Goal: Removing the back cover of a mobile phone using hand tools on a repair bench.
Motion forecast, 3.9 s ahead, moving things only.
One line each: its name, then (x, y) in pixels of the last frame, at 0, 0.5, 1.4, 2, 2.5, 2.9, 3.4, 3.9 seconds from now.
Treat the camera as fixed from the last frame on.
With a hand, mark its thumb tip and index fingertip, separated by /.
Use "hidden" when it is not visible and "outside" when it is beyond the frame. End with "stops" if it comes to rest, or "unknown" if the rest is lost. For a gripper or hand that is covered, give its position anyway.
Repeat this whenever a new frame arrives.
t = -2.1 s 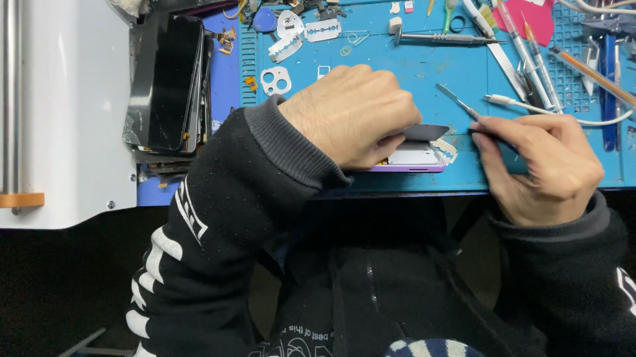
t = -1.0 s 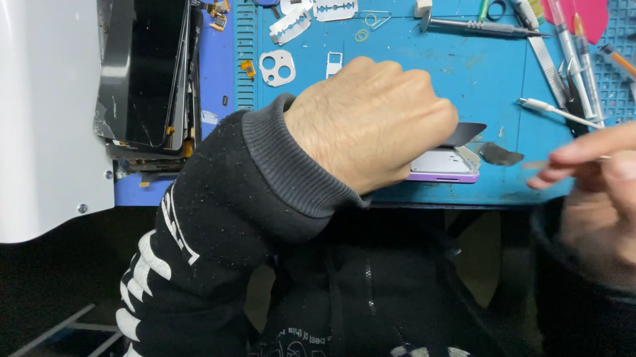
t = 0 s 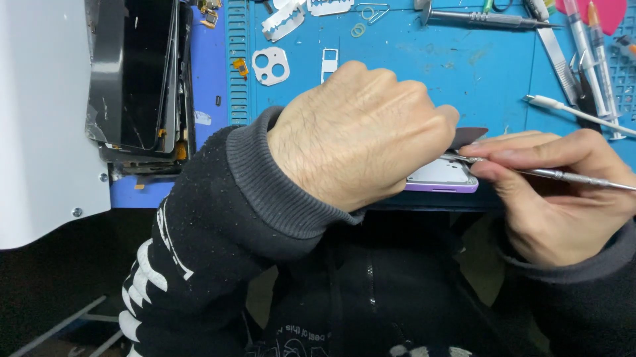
metal pry spatula: (552, 174) (566, 172) (558, 181) (562, 176) (568, 179) (561, 183) (566, 184) (575, 185)
left hand: (415, 143)/(416, 128) (430, 139)/(424, 124) (428, 134)/(424, 119) (432, 133)/(422, 118) (433, 130)/(425, 115) (436, 133)/(427, 117) (436, 133)/(428, 112) (434, 134)/(431, 113)
right hand: (487, 155)/(520, 163) (515, 147)/(547, 155) (506, 157)/(546, 160) (508, 150)/(553, 147) (517, 155)/(527, 169) (510, 154)/(551, 149) (520, 156)/(563, 152) (520, 154)/(560, 162)

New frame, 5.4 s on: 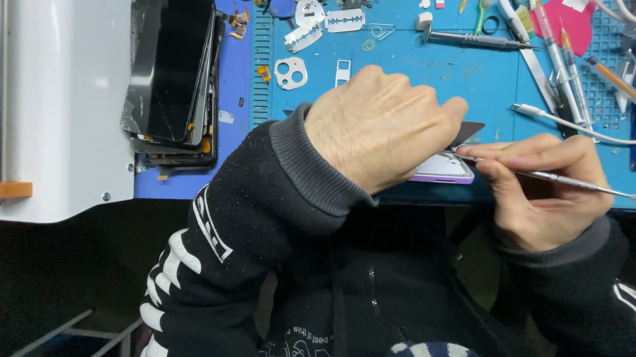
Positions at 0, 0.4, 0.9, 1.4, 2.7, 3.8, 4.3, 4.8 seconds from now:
purple phone back cover with grey inside: (466, 131) (466, 131) (464, 133) (468, 133) (386, 156) (388, 172) (381, 168) (381, 159)
metal pry spatula: (542, 176) (543, 181) (547, 183) (540, 192) hidden (499, 267) (485, 274) (498, 257)
left hand: (432, 135)/(434, 116) (431, 134)/(431, 116) (434, 134)/(434, 116) (435, 135)/(441, 116) (408, 157)/(405, 142) (429, 174)/(436, 138) (423, 174)/(427, 137) (420, 164)/(423, 130)
right hand: (487, 157)/(523, 160) (493, 159)/(533, 154) (501, 157)/(538, 158) (482, 168)/(521, 162) (452, 201)/(467, 198) (464, 210)/(481, 210) (447, 213)/(464, 203) (453, 213)/(467, 195)

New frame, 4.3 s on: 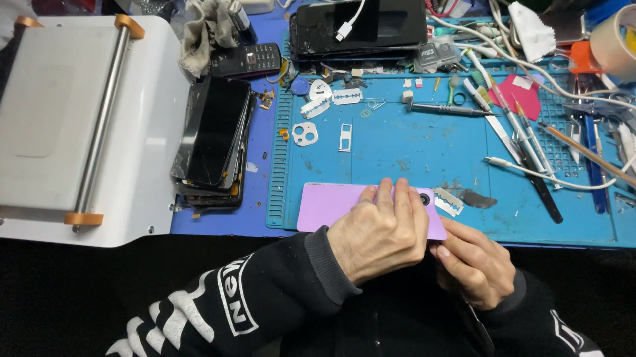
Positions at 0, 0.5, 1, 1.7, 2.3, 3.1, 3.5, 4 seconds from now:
purple phone back cover with grey inside: (370, 211) (370, 204) (371, 202) (372, 195) (396, 169) (379, 152) (368, 158) (368, 158)
metal pry spatula: (472, 312) (484, 298) (483, 291) (474, 287) (484, 273) (530, 280) (518, 178) (517, 188)
left hand: (406, 216)/(407, 185) (403, 208)/(403, 179) (403, 204)/(403, 175) (376, 198)/(370, 199) (386, 177)/(375, 157) (387, 171)/(366, 114) (344, 161)/(389, 127) (314, 169)/(376, 130)
right hand: (431, 253)/(443, 242) (439, 253)/(445, 235) (443, 241)/(448, 231) (443, 238)/(445, 230) (452, 237)/(460, 225) (483, 252)/(493, 239) (514, 191)/(521, 173) (543, 225)/(548, 180)

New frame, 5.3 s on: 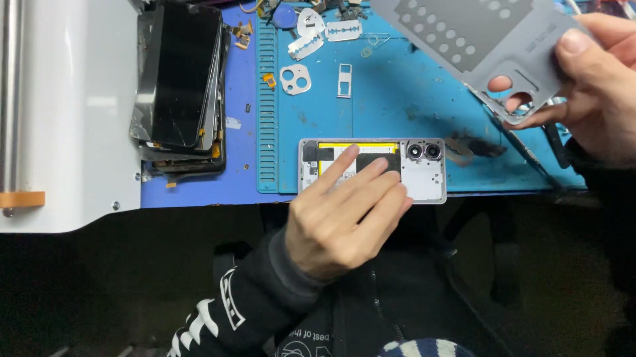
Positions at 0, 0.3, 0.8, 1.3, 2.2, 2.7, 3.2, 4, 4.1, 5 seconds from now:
purple phone back cover with grey inside: (479, 38) (446, 47) (453, 190) (261, 180) (280, 165) (283, 171) (285, 176) (318, 126) (323, 122) (335, 117)
opened smartphone body: (373, 171) (373, 171) (373, 171) (373, 171) (536, 84) (530, 82) stops
left hand: (403, 203)/(400, 186) (366, 161)/(373, 140) (403, 225)/(433, 211) (298, 246)/(307, 238) (298, 204)/(311, 191) (302, 214)/(316, 202) (308, 222)/(321, 205) (355, 201)/(348, 171) (356, 195)/(352, 173) (351, 169)/(367, 141)
right hand: (569, 31)/(519, 28) (555, 43)/(495, 54) (511, 141)/(485, 129) (421, 194)/(410, 127) (537, 130)/(581, 79) (413, 132)/(407, 83) (342, 85)/(338, 66) (357, 132)/(340, 95) (444, 93)/(442, 42) (452, 165)/(475, 151)

